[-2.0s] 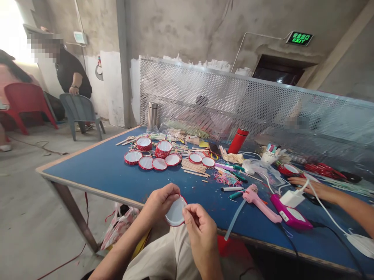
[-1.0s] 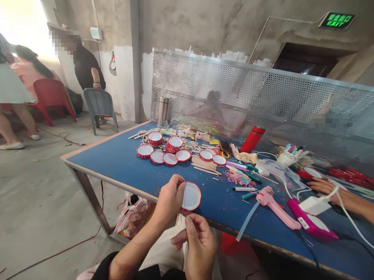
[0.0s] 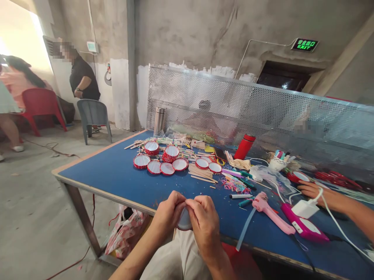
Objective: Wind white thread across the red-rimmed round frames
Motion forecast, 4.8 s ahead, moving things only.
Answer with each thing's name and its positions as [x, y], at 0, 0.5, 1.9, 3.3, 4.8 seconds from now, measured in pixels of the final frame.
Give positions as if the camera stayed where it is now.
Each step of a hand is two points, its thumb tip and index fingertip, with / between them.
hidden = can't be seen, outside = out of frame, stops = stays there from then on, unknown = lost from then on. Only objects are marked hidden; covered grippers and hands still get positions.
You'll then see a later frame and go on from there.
red-rimmed round frame with white thread: [185, 217] [183, 221] [186, 221] [186, 214] [185, 203]
left hand: [183, 202]/[184, 206] [182, 203]/[185, 206] [183, 202]/[187, 202] [191, 204]/[187, 204] [188, 190]/[186, 193]
right hand: [192, 204]/[186, 202] [191, 206]/[185, 208] [196, 204]/[193, 205] [218, 223]/[212, 217] [233, 177]/[235, 174]

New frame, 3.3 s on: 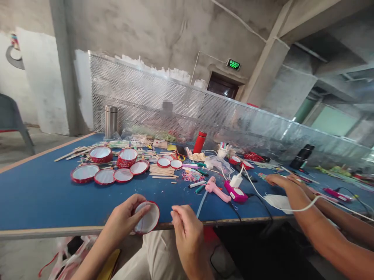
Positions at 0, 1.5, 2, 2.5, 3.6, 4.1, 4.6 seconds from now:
red-rimmed round frame with white thread: [146, 217] [144, 206] [145, 208] [144, 207] [140, 216] stops
left hand: [151, 205]/[148, 206] [147, 192]/[146, 196] [148, 194]/[147, 197] [147, 192]/[146, 196] [147, 198]/[144, 199] [148, 199]/[144, 203] [148, 200]/[145, 203]
right hand: [175, 214]/[170, 210] [191, 170]/[193, 167] unknown

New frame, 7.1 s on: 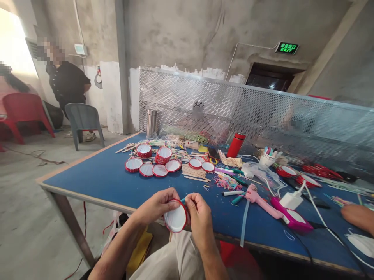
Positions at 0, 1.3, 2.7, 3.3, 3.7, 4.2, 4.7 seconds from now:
left hand: [182, 204]/[176, 206] [184, 201]/[178, 204] [185, 209]/[181, 212] [186, 203]/[178, 206] [179, 202]/[174, 203] [179, 203]/[175, 203] [185, 204]/[179, 207]
right hand: [187, 197]/[185, 203] [201, 189]/[201, 187] [197, 191]/[196, 196] [201, 189]/[198, 192] [197, 195]/[192, 194] [194, 194]/[191, 195] [192, 194]/[192, 198]

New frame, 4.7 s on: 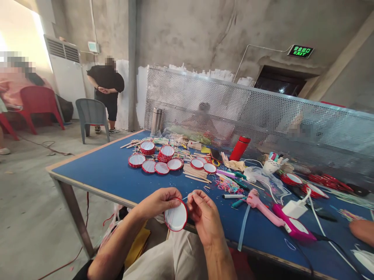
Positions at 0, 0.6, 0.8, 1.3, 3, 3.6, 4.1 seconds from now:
red-rimmed round frame with white thread: [176, 215] [178, 215] [178, 214] [177, 211] [177, 208] [177, 210] [178, 207]
left hand: [185, 202]/[179, 205] [181, 201]/[180, 204] [180, 201]/[180, 204] [179, 198]/[180, 200] [178, 195]/[178, 198] [179, 202]/[179, 199] [180, 204]/[181, 197]
right hand: [193, 193]/[192, 197] [189, 213]/[185, 218] [190, 218]/[186, 221] [179, 228]/[175, 234] [185, 241]/[181, 238] [182, 209]/[181, 208] [182, 208]/[184, 215]

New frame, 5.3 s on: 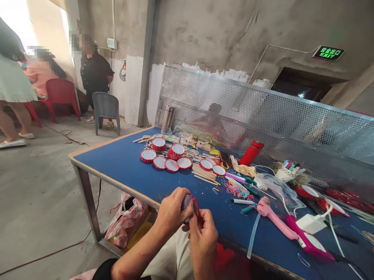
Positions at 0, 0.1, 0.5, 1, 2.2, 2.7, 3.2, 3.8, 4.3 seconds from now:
red-rimmed round frame with white thread: [190, 206] [189, 207] [189, 205] [198, 200] [199, 202] [202, 205] [199, 204] stops
left hand: [186, 201]/[190, 197] [186, 200]/[190, 197] [187, 202]/[190, 197] [189, 216]/[193, 187] [187, 217]/[194, 189] [184, 213]/[194, 191] [186, 216]/[193, 193] [187, 218]/[193, 193] [184, 215]/[192, 192]
right hand: [192, 211]/[191, 216] [192, 211]/[191, 216] [192, 211]/[191, 216] [202, 203]/[203, 210] [204, 204]/[204, 212] stops

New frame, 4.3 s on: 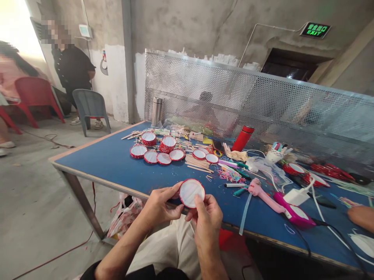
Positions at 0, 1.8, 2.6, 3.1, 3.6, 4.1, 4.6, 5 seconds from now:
red-rimmed round frame with white thread: [192, 194] [179, 199] [177, 200] stops
left hand: [178, 205]/[184, 182] [181, 192]/[182, 190] [181, 191]/[180, 193] stops

